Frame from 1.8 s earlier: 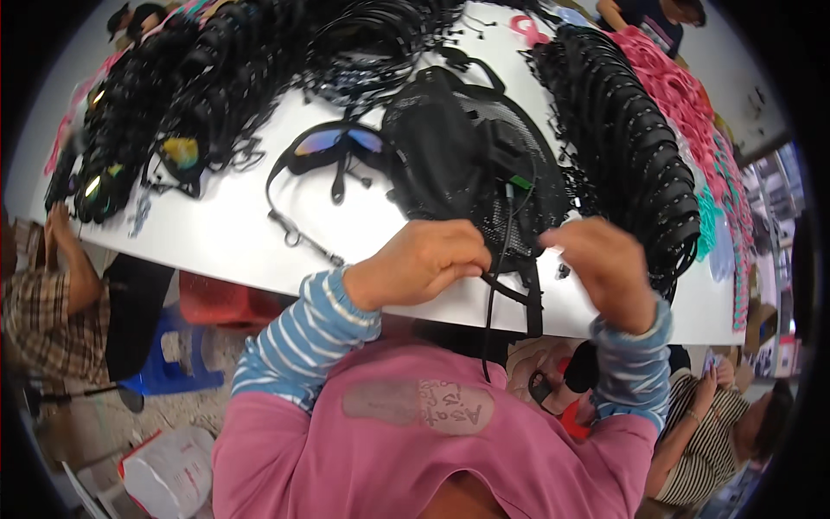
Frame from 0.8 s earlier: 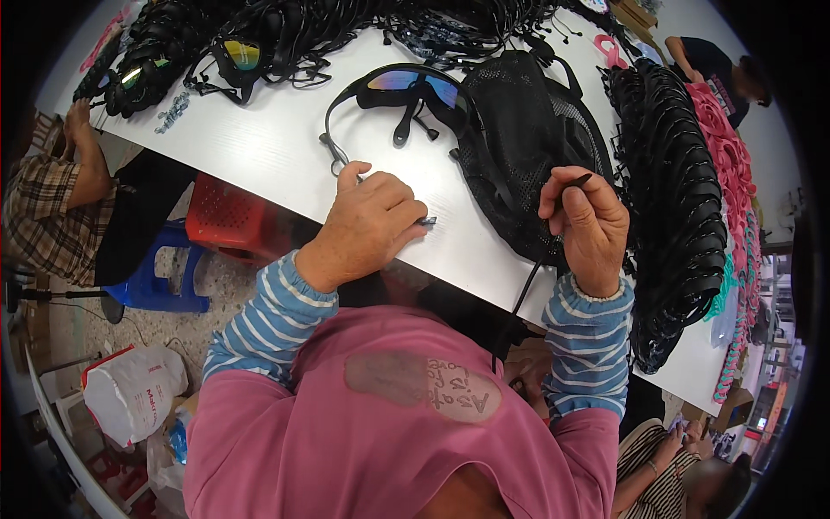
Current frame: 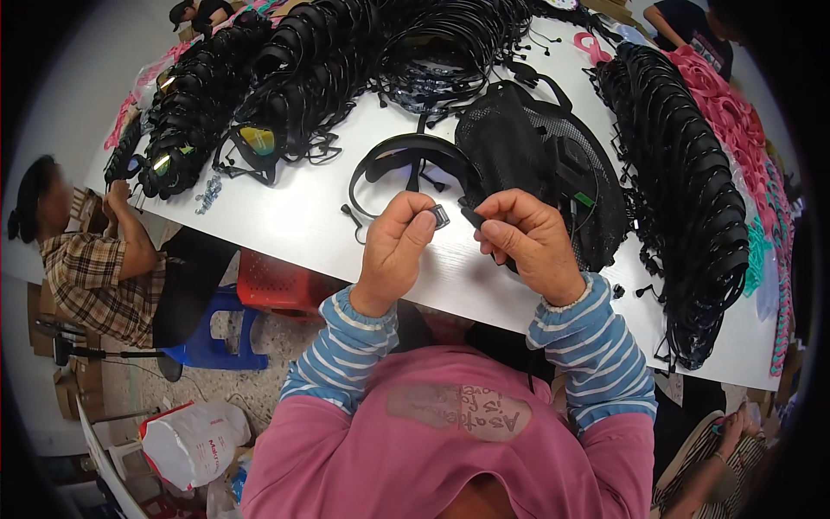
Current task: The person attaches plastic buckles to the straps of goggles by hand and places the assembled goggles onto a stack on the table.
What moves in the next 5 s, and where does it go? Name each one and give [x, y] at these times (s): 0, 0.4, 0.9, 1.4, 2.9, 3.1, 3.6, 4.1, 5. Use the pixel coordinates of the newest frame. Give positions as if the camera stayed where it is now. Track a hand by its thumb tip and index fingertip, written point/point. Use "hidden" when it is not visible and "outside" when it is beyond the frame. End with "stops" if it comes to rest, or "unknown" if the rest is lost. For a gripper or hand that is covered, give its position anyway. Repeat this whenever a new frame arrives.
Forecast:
black goggles with mirrored lens and straps: [415, 156] [410, 155] [410, 140] [420, 145] [397, 147] [401, 143] [424, 152] [417, 149] [412, 150]
translucent gray plastic buckle: [438, 217] [420, 220] [434, 210] [459, 219] [449, 236] [459, 231] [476, 222] [470, 219] hidden
left hand: [428, 215]/[437, 215] [411, 218]/[425, 213] [424, 214]/[437, 215] [443, 221]/[457, 222] [462, 252]/[452, 246] [463, 244]/[455, 241] [474, 235]/[466, 237] stops
right hand: [486, 226]/[478, 213] [531, 205]/[521, 190] [467, 219]/[461, 218] [464, 221]/[458, 222] [468, 256]/[480, 257] [484, 250]/[494, 254] [505, 227]/[501, 236] [516, 210]/[508, 229] [521, 204]/[518, 224]

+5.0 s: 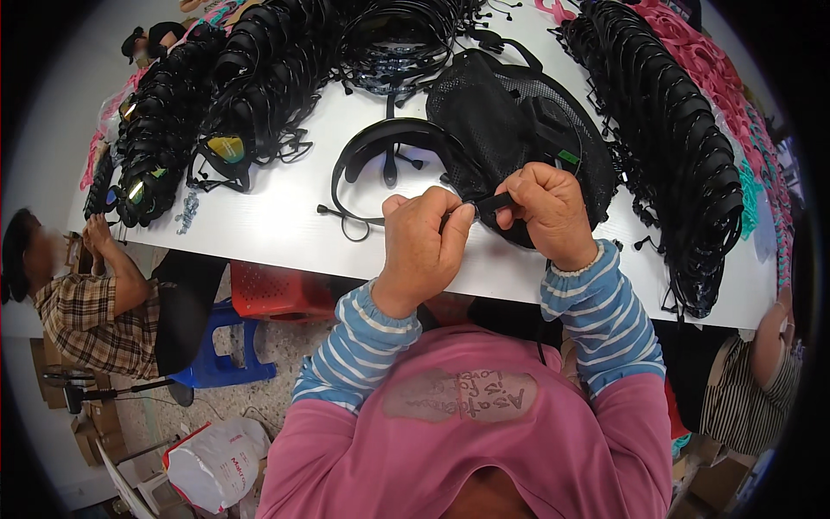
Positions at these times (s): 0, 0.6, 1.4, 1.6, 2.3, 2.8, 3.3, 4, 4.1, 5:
black goggles with mirrored lens and straps: [393, 136] [391, 138] [415, 149] [429, 151] [429, 150] [429, 154] [397, 132] [382, 124] [380, 128] [372, 129]
small black plastic strap clip: hidden hidden hidden hidden hidden hidden [606, 214] [497, 175] [499, 179] [483, 203]
left hand: [467, 213]/[458, 218] [469, 213]/[460, 222] [454, 254]/[456, 236] [461, 266]/[458, 254] [452, 260]/[459, 251] [457, 257]/[456, 248] [445, 247]/[444, 240] [454, 211]/[454, 210] [459, 210]/[459, 214] [472, 216]/[470, 219]
right hand: [512, 180]/[512, 201] [507, 180]/[516, 204] [477, 243]/[486, 236] [515, 269]/[528, 257] [618, 230]/[622, 221] [620, 242]/[621, 231] [609, 226]/[607, 212] [502, 188]/[493, 166] [503, 190]/[493, 168] [489, 221]/[474, 198]

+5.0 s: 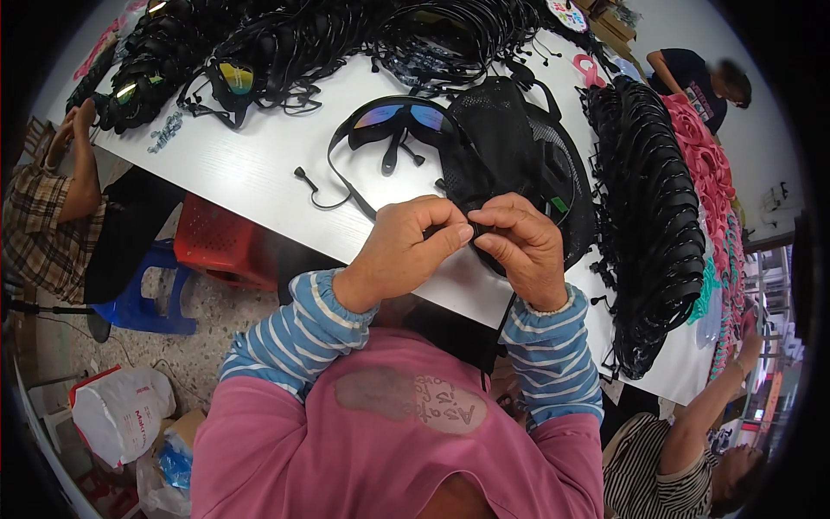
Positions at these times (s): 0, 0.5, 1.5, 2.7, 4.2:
small black plastic strap clip: [477, 227] [478, 227] [481, 229] [465, 227] [438, 247]
left hand: [465, 235]/[459, 238] [462, 237]/[460, 229] [481, 246]/[479, 220] [465, 244]/[454, 214] [422, 240]/[430, 238]
right hand: [476, 245]/[471, 220] [487, 228]/[482, 217] [495, 219]/[497, 231] [474, 233]/[479, 224] [446, 248]/[453, 241]

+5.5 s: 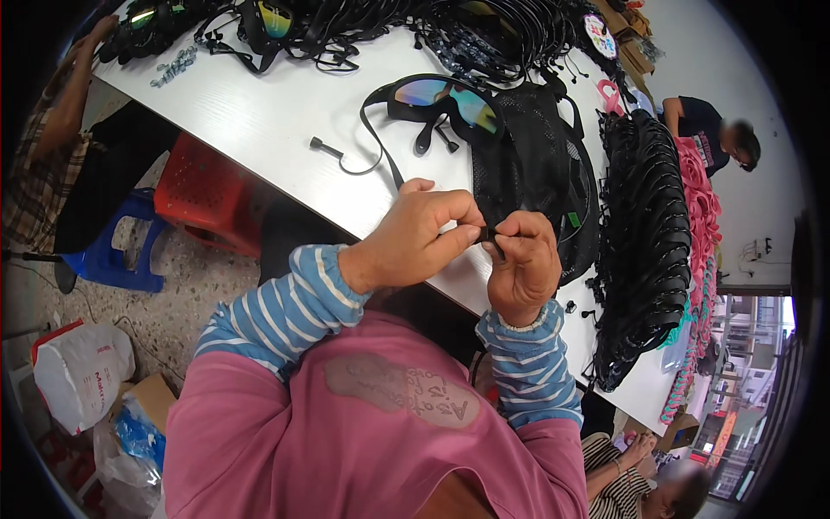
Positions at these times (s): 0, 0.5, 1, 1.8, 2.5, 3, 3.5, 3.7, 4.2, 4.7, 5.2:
black goggles with mirrored lens and straps: [441, 103] [447, 101] [467, 112] [466, 123] [453, 110] [454, 103] [462, 109] [463, 109] [463, 120] [466, 132] [483, 139]
small black plastic strap clip: [488, 234] [487, 234] [486, 208] [491, 182] [427, 191] [443, 194] [461, 198] [467, 203] hidden hidden hidden
left hand: [472, 239]/[469, 241] [474, 240]/[472, 238] [469, 193]/[478, 193] [477, 175]/[485, 182] [403, 195]/[400, 189] [444, 219]/[461, 190] [461, 212]/[460, 192] [460, 213]/[456, 194] [475, 231]/[474, 215] [484, 216]/[485, 207] [482, 216]/[485, 206]
right hand: [486, 237]/[501, 242] [482, 235]/[503, 239] [497, 222]/[514, 203] [508, 198]/[519, 175] [502, 212]/[509, 187] [463, 225]/[474, 200] [470, 220]/[482, 196] [479, 217]/[485, 195] [487, 229]/[488, 223] [494, 214]/[500, 216] [512, 209]/[515, 210]

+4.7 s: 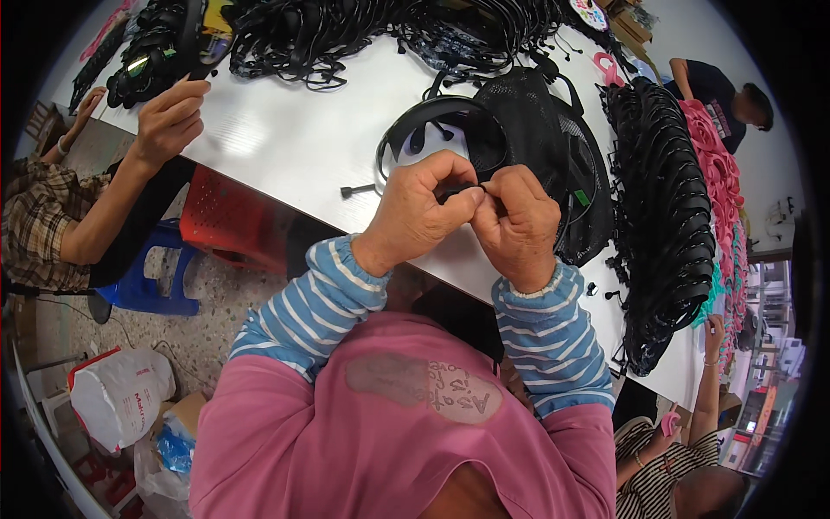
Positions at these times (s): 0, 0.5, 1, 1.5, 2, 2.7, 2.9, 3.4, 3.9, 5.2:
black goggles with mirrored lens and straps: [441, 121] [460, 124] [470, 124] [471, 131] [451, 125] [421, 123] [432, 118] [470, 147] [478, 163] [444, 125]
translucent gray plastic buckle: hidden hidden [447, 209] [452, 209] [484, 238] [490, 227] [452, 220] [425, 259] [425, 259] [412, 229]
left hand: [473, 200]/[474, 191] [471, 200]/[473, 190] [446, 212]/[457, 189] [455, 197]/[454, 207] [462, 195]/[457, 204] [448, 157]/[448, 161] [439, 148]/[446, 140] [464, 242]/[477, 176] [445, 224]/[466, 204] [305, 212]/[323, 169]
right hand: [483, 197]/[488, 198] [503, 189]/[506, 189] [476, 233]/[485, 228] [474, 231]/[481, 236] [497, 255]/[510, 246] [481, 247]/[479, 223] [449, 244]/[444, 208] [453, 252]/[456, 228] [589, 270]/[601, 260] [421, 256]/[425, 230]

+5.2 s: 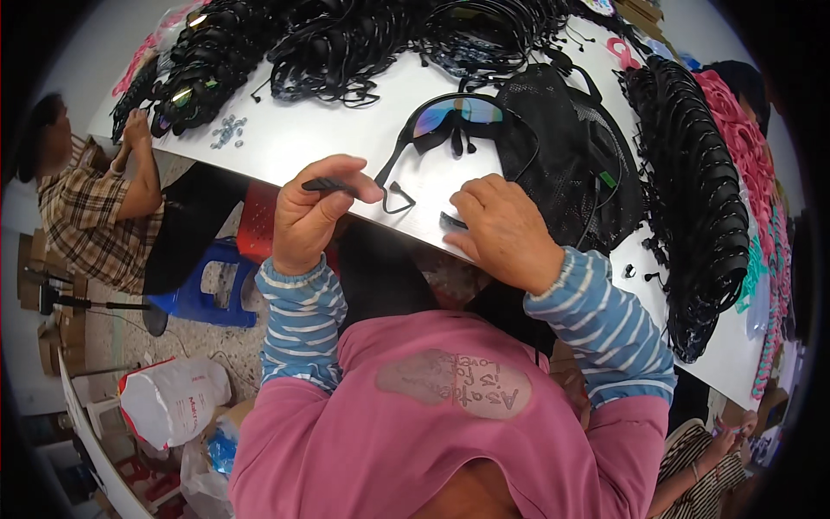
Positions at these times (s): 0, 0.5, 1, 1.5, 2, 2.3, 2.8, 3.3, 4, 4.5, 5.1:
black goggles with mirrored lens and straps: [459, 117] [451, 116] [448, 120] [448, 119] [447, 119] [446, 120] [448, 120] [450, 120] [486, 125] stops
translucent gray plastic buckle: [453, 223] [467, 193] [522, 173] [540, 174] [545, 180] [542, 183] [528, 187] [520, 185] [506, 202] [500, 204] [507, 201]
left hand: [348, 198]/[361, 161] [369, 189]/[384, 184] [469, 177]/[479, 174] [494, 172]/[501, 172] [505, 173]/[515, 175] [506, 175]/[516, 178] [505, 175]/[514, 183] [501, 182]/[498, 180] [493, 195]/[488, 200] [479, 195]/[477, 204] [474, 189]/[486, 197]
right hand: [458, 239]/[459, 215] [475, 203]/[471, 194] [524, 167]/[511, 161] [542, 163]/[535, 152] [547, 172]/[548, 157] [544, 173]/[545, 159] [524, 177]/[528, 165] [516, 185]/[523, 178] [522, 194]/[527, 187] stops

